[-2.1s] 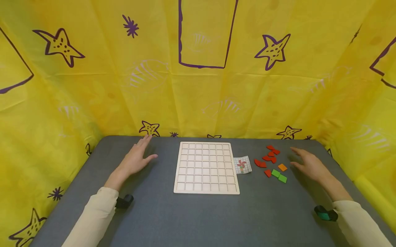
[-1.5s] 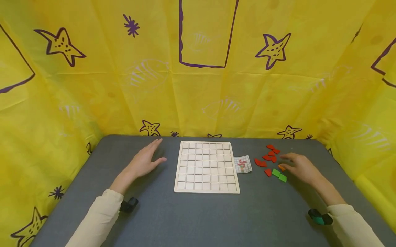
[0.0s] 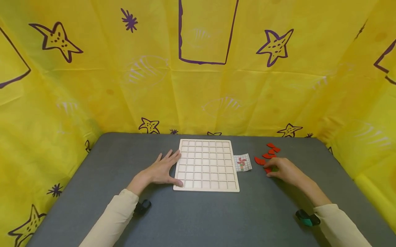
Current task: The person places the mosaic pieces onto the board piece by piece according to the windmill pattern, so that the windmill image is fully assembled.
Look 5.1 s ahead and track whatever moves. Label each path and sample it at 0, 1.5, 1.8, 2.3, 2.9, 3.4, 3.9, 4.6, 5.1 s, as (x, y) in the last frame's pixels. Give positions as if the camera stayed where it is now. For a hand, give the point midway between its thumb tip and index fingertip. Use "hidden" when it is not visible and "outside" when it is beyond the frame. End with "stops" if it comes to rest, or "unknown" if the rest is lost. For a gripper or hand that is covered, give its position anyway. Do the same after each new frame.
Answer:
red quarter-circle mosaic piece: (268, 171) (268, 172) (268, 172) (265, 166) (255, 156) (250, 151) (241, 149) (224, 149) (213, 148)
right hand: (264, 173) (266, 175) (266, 175) (264, 169) (255, 158) (249, 150) (240, 147) (224, 148) (212, 147)

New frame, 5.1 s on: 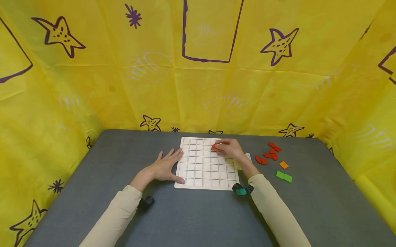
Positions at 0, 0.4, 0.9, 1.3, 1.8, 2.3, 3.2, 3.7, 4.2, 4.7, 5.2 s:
right hand: (213, 145) (208, 145) (206, 146) (206, 146) (216, 142) (232, 144) (252, 153) (255, 158) (254, 160) (256, 161) (259, 158)

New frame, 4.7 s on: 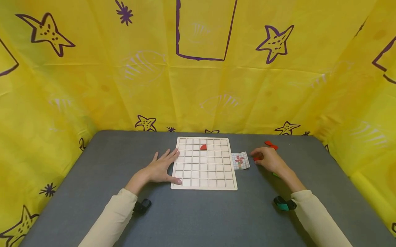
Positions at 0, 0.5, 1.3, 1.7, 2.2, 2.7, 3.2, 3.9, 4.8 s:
red quarter-circle mosaic piece: (256, 158) (258, 156) (255, 143) (250, 143) (244, 143) (236, 143) (224, 144) (212, 150) (204, 153)
right hand: (252, 160) (256, 157) (254, 143) (249, 143) (243, 142) (236, 142) (223, 144) (210, 150) (203, 152)

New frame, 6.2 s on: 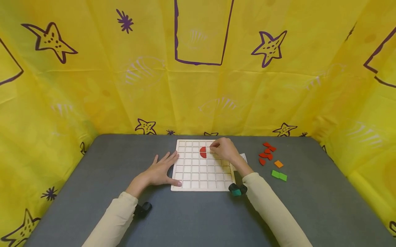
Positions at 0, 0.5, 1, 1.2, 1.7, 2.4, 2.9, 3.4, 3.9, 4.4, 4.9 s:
red quarter-circle mosaic piece: (262, 161) hidden hidden hidden (261, 161) (261, 161) (262, 162) (261, 160) (254, 156) (243, 152) (232, 153)
right hand: (208, 149) (224, 146) (240, 151) (246, 153) (257, 161) (258, 164) (259, 165) (257, 159) (253, 153) (243, 150) (231, 153)

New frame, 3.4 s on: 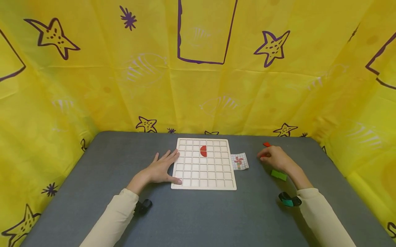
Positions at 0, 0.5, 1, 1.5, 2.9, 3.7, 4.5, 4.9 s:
red quarter-circle mosaic piece: (261, 159) (255, 156) (243, 152) (233, 152) (211, 154) stops
right hand: (258, 159) (254, 152) (244, 149) (232, 152) (208, 154) (209, 154) (221, 151) (231, 152)

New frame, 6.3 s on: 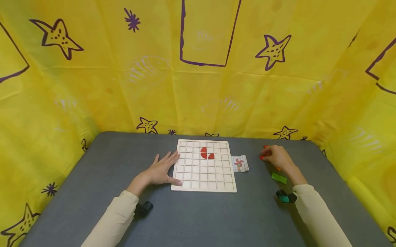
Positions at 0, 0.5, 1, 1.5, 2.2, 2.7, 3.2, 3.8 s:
red quarter-circle mosaic piece: (263, 157) (261, 157) (259, 155) (259, 152) (253, 149) (243, 148) (232, 151) (223, 152)
right hand: (261, 157) (258, 157) (256, 157) (256, 155) (249, 151) (241, 149) (229, 152) (222, 153)

